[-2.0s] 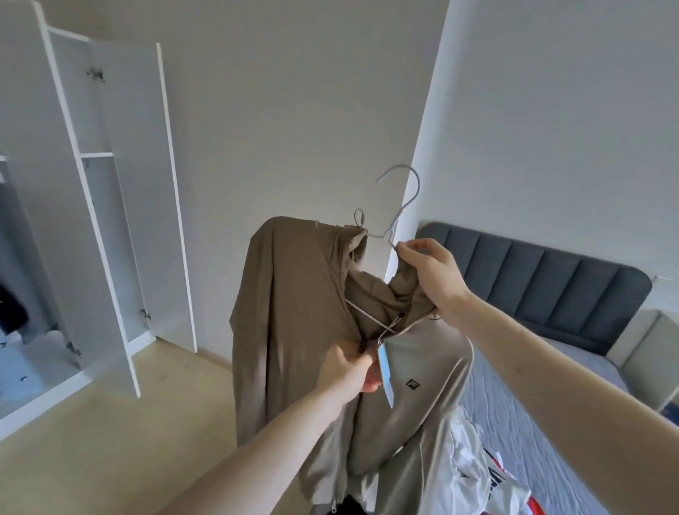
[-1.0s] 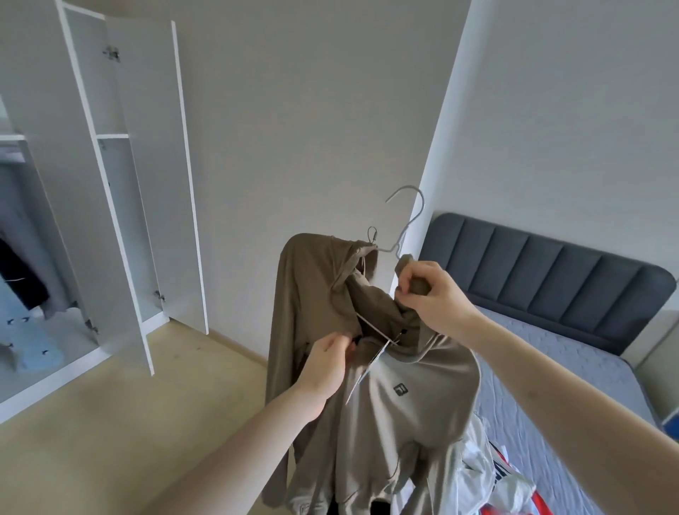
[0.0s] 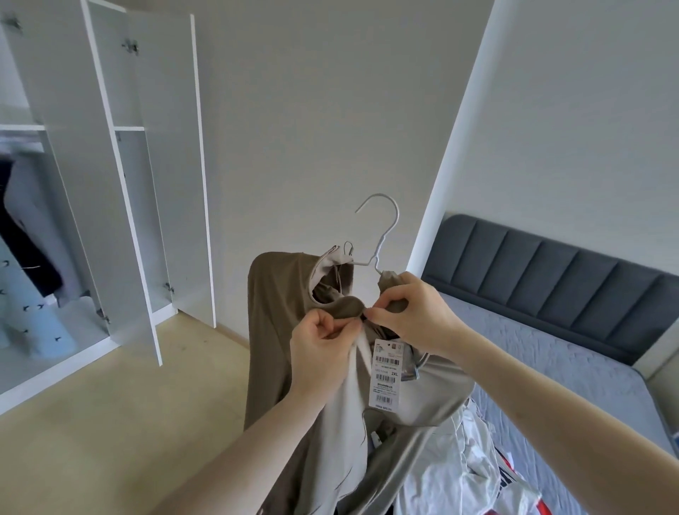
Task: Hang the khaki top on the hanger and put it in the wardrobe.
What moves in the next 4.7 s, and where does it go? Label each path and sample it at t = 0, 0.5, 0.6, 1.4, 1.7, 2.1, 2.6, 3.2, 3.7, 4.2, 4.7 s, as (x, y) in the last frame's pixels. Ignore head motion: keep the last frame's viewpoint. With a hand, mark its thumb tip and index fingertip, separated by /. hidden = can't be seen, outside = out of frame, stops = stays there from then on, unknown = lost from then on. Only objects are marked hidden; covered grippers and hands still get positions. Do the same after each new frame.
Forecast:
khaki zip-up top: (345, 409) (352, 404) (354, 397) (358, 394) (334, 392) (198, 388) (10, 325) (39, 242) (45, 213) (41, 202) (40, 200)
white wire hanger: (375, 262) (367, 262) (378, 255) (362, 272) (332, 284) (201, 276) (1, 228) (6, 181) (28, 156) (30, 158) (21, 165)
light blue bird-print garment: (23, 306) (23, 306) (23, 306) (23, 306) (23, 306) (23, 306) (23, 306) (23, 306) (23, 306) outside outside
left hand: (356, 322)/(328, 338) (361, 325)/(331, 345) (353, 339)/(330, 355) (302, 302)/(294, 271) (259, 303)/(233, 320) (123, 304)/(119, 320) outside outside outside outside outside
right hand: (365, 312)/(375, 317) (374, 298)/(382, 307) (380, 291)/(387, 302) (367, 312)/(374, 317) (345, 301)/(344, 295) (206, 290)/(209, 277) (119, 248)/(124, 261) (74, 198)/(82, 208) (75, 183)/(72, 192) (63, 189)/(57, 192) (59, 191)/(58, 197)

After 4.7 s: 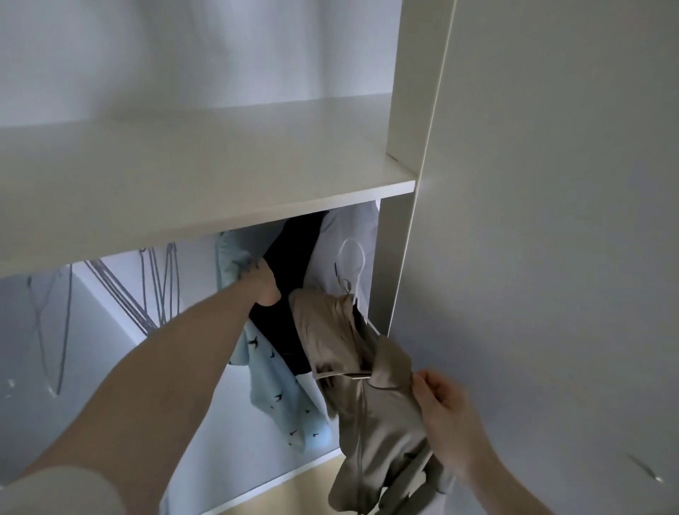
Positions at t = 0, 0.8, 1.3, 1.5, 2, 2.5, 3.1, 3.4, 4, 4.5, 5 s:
khaki zip-up top: (371, 404) (272, 451) (186, 456) (156, 472) (170, 435) (192, 387) (205, 363) (209, 347) (225, 327) (245, 335) (256, 341)
white wire hanger: (353, 295) (310, 322) (247, 310) (230, 307) (217, 276) (219, 240) (233, 256) stops
light blue bird-print garment: (265, 356) (234, 367) (216, 354) (197, 369) (174, 381) (178, 381) (185, 374) (186, 380) (239, 337) stops
dark navy garment: (289, 287) (289, 287) (289, 287) (289, 287) (289, 287) (289, 287) (289, 287) (303, 269) (309, 287) (317, 317) (310, 329)
left hand: (269, 284)/(262, 278) (241, 291)/(235, 266) (205, 305)/(197, 308) (190, 313)/(186, 311) (180, 324)/(169, 325) (191, 319)/(185, 323) (204, 321)/(193, 325) (223, 313)/(204, 322) (216, 325)/(207, 336) (234, 322)/(235, 329) (252, 340)/(255, 330)
right hand: (411, 376)/(410, 402) (335, 407)/(327, 436) (258, 390)/(243, 412) (238, 377)/(225, 402) (232, 337)/(223, 355) (231, 285)/(223, 297) (237, 304)/(236, 315) (258, 280)/(267, 287) (290, 270)/(297, 269) (328, 279)/(327, 276) (338, 328)/(340, 306)

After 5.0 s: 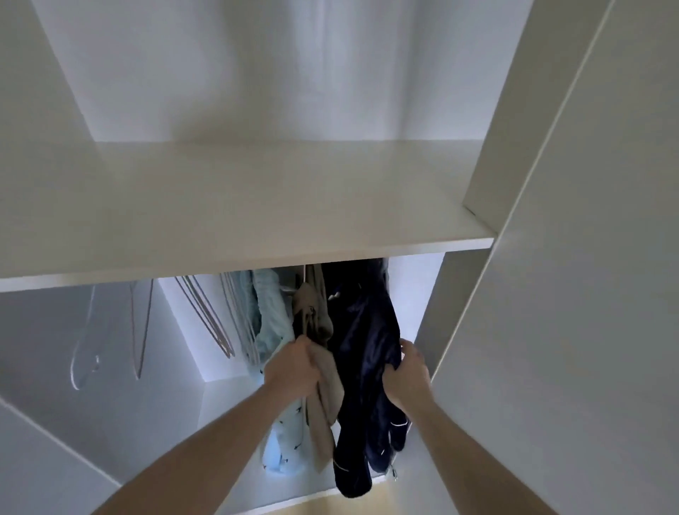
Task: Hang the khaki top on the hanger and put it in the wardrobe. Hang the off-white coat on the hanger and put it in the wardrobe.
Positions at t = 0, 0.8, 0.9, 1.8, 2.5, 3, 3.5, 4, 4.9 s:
khaki zip-up top: (320, 366) outside stops
dark navy garment: (364, 361) (345, 350) stops
left hand: (310, 362)/(313, 352) outside unknown

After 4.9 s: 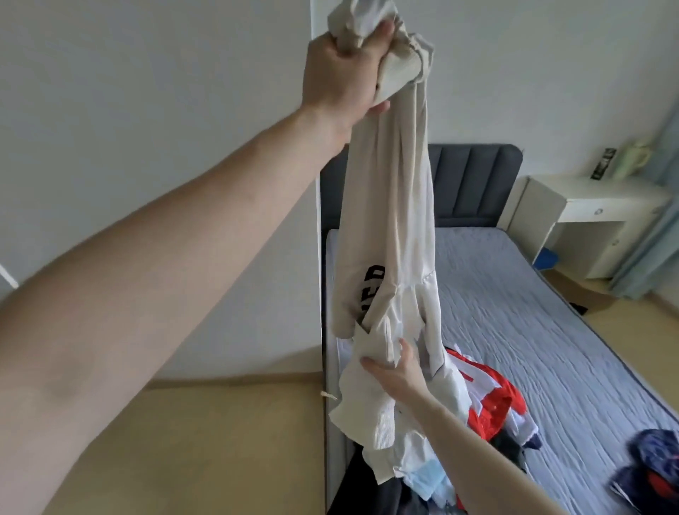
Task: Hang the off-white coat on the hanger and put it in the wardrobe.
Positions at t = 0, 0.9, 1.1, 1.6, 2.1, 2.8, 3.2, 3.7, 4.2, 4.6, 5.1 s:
off-white coat with dark lettering: (390, 265) (215, 245) (119, 270) outside outside outside outside outside outside outside outside
left hand: (386, 24)/(384, 44) outside outside outside outside outside outside outside outside outside outside
right hand: (365, 357)/(393, 340) outside outside outside outside outside outside outside outside outside outside

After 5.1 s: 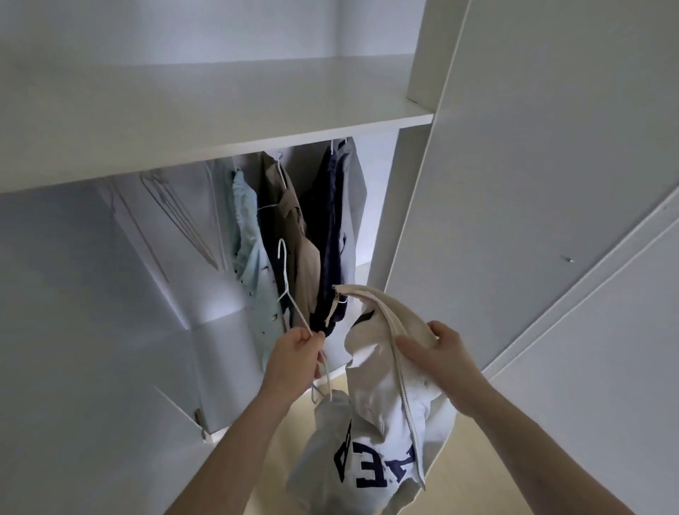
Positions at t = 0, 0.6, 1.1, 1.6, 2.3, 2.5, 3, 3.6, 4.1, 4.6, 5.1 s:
off-white coat with dark lettering: (377, 409) outside outside hidden outside outside hidden hidden hidden hidden hidden
white wire hanger: (297, 313) (579, 467) outside hidden hidden hidden hidden hidden hidden hidden hidden
left hand: (319, 340)/(318, 357) outside outside unknown
right hand: (400, 337)/(412, 344) outside outside unknown

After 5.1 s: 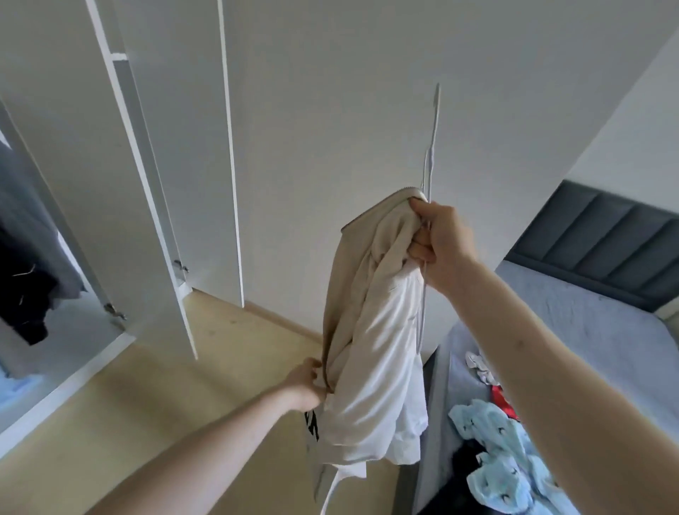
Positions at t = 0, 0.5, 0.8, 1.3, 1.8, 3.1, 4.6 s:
off-white coat with dark lettering: (371, 340) (466, 369) (438, 380) (339, 324) (321, 322) (420, 317) (484, 308)
white wire hanger: (426, 218) (646, 240) (628, 321) (527, 290) (487, 298) (513, 308) (529, 293)
left hand: (339, 391)/(321, 365) (362, 349)/(363, 358) (383, 235)/(376, 245) (416, 182)/(391, 183) (407, 168)/(391, 171) (517, 116)/(482, 127) (488, 303)/(458, 290)
right hand: (413, 209)/(435, 218) (634, 227)/(663, 243) (595, 314)/(592, 322) (555, 295)/(533, 303) (535, 280)/(517, 304) (553, 299)/(534, 307) (554, 283)/(532, 287)

